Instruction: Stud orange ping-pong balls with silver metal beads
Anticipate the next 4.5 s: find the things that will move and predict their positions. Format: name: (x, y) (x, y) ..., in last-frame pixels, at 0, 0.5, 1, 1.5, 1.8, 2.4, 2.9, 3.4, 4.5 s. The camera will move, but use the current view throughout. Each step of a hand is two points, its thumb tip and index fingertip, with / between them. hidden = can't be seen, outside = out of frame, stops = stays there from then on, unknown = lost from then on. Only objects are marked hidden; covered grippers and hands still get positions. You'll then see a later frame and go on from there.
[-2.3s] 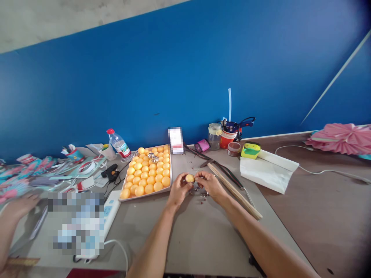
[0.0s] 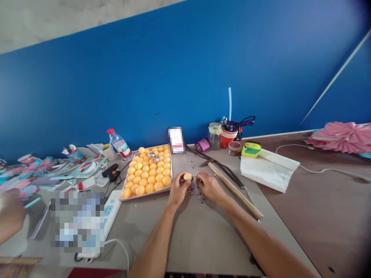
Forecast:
orange ping-pong ball with silver studs: (187, 177) (188, 178) (190, 179) (191, 180) (191, 181) (184, 176) (182, 178) stops
wooden-handled hammer: (230, 186) (230, 186) (230, 186) (230, 186) (230, 186) (229, 186) (225, 182) (209, 180) (206, 184)
left hand: (191, 179)/(188, 174) (192, 180)/(190, 174) (193, 182)/(192, 176) (194, 184)/(193, 176) (194, 184)/(193, 177) (188, 179)/(183, 172) (190, 182)/(185, 173) (190, 181)/(184, 174) (180, 174)/(180, 173)
right hand: (199, 181)/(197, 184) (197, 177)/(196, 176) (196, 178)/(198, 180) (194, 180)/(199, 180) (194, 180)/(199, 180) (215, 174)/(216, 170) (217, 173)/(215, 172) (200, 175)/(201, 179) (199, 176)/(201, 183)

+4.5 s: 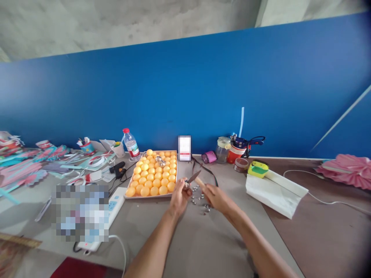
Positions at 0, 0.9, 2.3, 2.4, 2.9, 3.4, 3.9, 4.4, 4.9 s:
wooden-handled hammer: (212, 195) (211, 192) (207, 198) (209, 194) (209, 196) (212, 192) (226, 193) (230, 197) (231, 200)
left hand: (186, 181)/(186, 180) (180, 176)/(184, 185) (180, 177)/(185, 186) (180, 177)/(185, 185) (181, 177)/(186, 183) (182, 178)/(187, 182) (192, 186)/(189, 178) (193, 186)/(191, 181) (195, 187)/(193, 183)
right hand: (204, 186)/(205, 193) (202, 187)/(202, 194) (201, 190)/(204, 198) (202, 188)/(204, 196) (202, 188)/(204, 196) (204, 185)/(205, 193) (218, 184)/(217, 180) (219, 183)/(217, 181) (200, 195)/(200, 193)

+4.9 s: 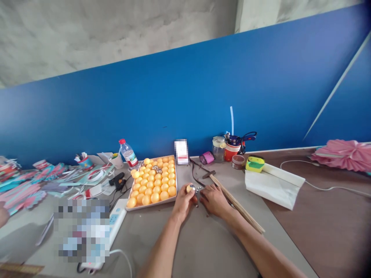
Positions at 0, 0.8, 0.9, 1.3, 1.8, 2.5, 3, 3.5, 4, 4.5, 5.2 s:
left hand: (195, 189)/(193, 186) (195, 188)/(193, 184) (195, 187)/(193, 184) (195, 187)/(193, 184) (195, 189)/(192, 185) (197, 192)/(193, 185) (199, 194)/(194, 184) (200, 195)/(195, 185) (198, 192)/(192, 184) stops
right hand: (201, 198)/(201, 195) (200, 197)/(199, 197) (200, 196)/(199, 197) (199, 200)/(197, 200) (198, 199)/(198, 202) (200, 191)/(199, 191) (200, 191)/(200, 192) (201, 191)/(200, 193) (202, 190)/(201, 192) (204, 196)/(204, 198) (206, 191)/(203, 193)

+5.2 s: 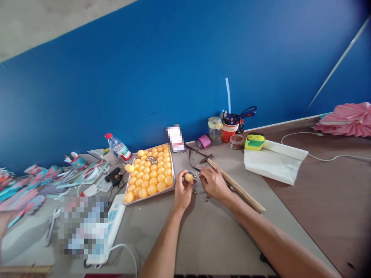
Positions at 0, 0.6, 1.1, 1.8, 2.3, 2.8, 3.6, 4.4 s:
orange ping-pong ball with silver studs: (188, 177) (191, 177) (193, 179) (194, 180) (196, 182) (189, 177) (187, 179) (182, 177)
left hand: (193, 180)/(188, 172) (194, 182)/(190, 172) (194, 184)/(194, 174) (193, 184)/(196, 176) (195, 186)/(197, 177) (192, 181)/(188, 172) (184, 177)/(186, 174) (185, 177)/(182, 171)

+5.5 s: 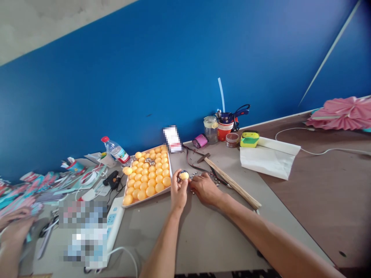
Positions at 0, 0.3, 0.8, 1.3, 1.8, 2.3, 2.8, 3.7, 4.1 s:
orange ping-pong ball with silver studs: (184, 175) (185, 175) (188, 177) (191, 179) (192, 179) (194, 179) (189, 178) stops
left hand: (186, 178)/(181, 170) (188, 178)/(182, 170) (191, 181)/(187, 171) (193, 183)/(192, 173) (193, 184)/(193, 174) (196, 184)/(194, 173) (191, 182)/(188, 172) stops
right hand: (194, 187)/(194, 190) (198, 174)/(197, 175) (195, 175)/(196, 174) (194, 177)/(197, 178) (194, 177)/(199, 178) (194, 177)/(199, 177) (203, 183)/(201, 184) (201, 173)/(197, 173) (198, 173)/(199, 174)

